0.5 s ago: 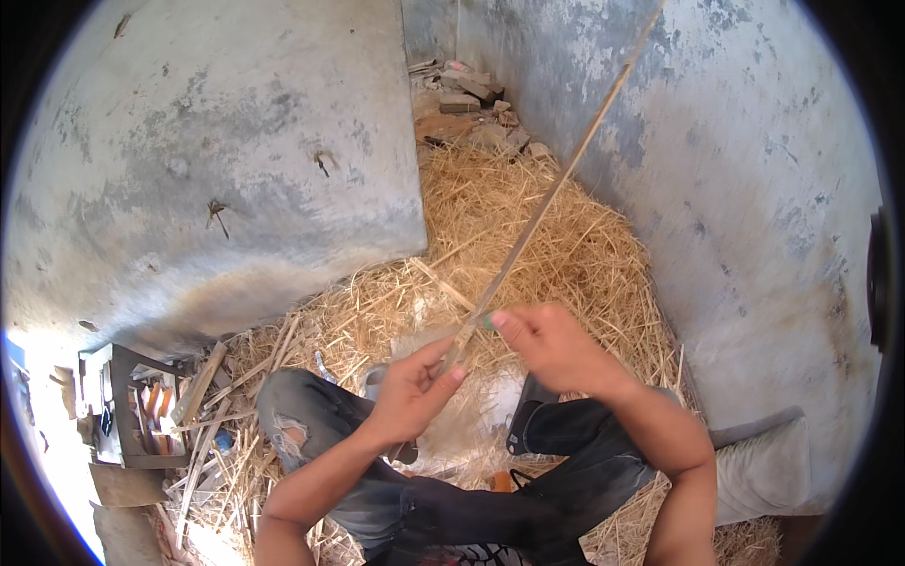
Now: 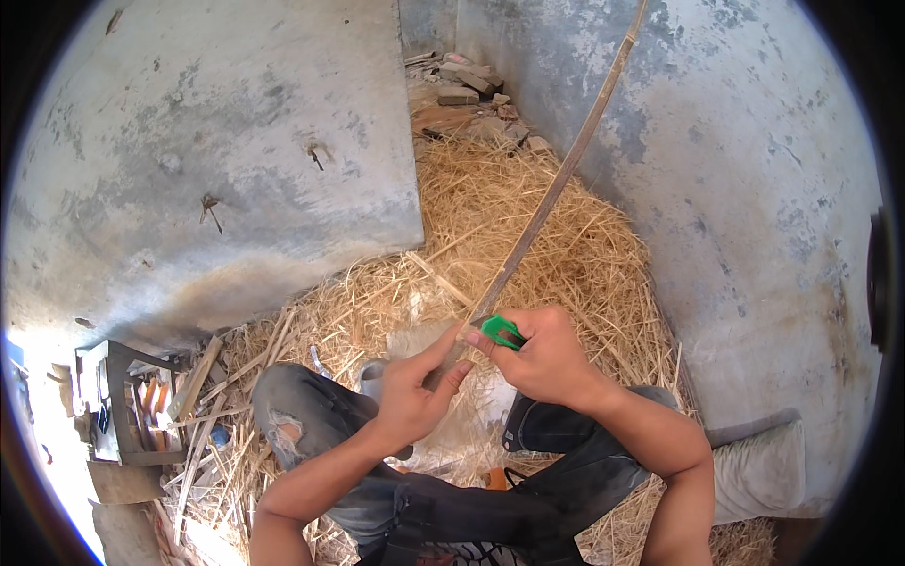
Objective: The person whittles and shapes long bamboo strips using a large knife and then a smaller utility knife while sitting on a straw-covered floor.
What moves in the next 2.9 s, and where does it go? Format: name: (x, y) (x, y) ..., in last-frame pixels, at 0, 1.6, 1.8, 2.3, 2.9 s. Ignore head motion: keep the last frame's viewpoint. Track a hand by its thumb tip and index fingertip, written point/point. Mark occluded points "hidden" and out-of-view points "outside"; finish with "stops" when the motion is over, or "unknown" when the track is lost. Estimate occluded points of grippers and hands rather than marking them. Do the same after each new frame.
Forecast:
long bamboo strip: (540, 216) (583, 347) (559, 337) (477, 300) (463, 308)
green utility knife: (503, 333) (698, 231) (650, 243) (512, 296) (472, 343)
left hand: (464, 369)/(455, 327) (414, 501)/(425, 484) (437, 474)/(451, 459) (452, 365)/(472, 351) (441, 357)/(457, 338)
right hand: (476, 338)/(500, 352) (697, 194)/(681, 193) (646, 199)/(632, 209) (476, 304)/(483, 322) (456, 355)/(482, 341)

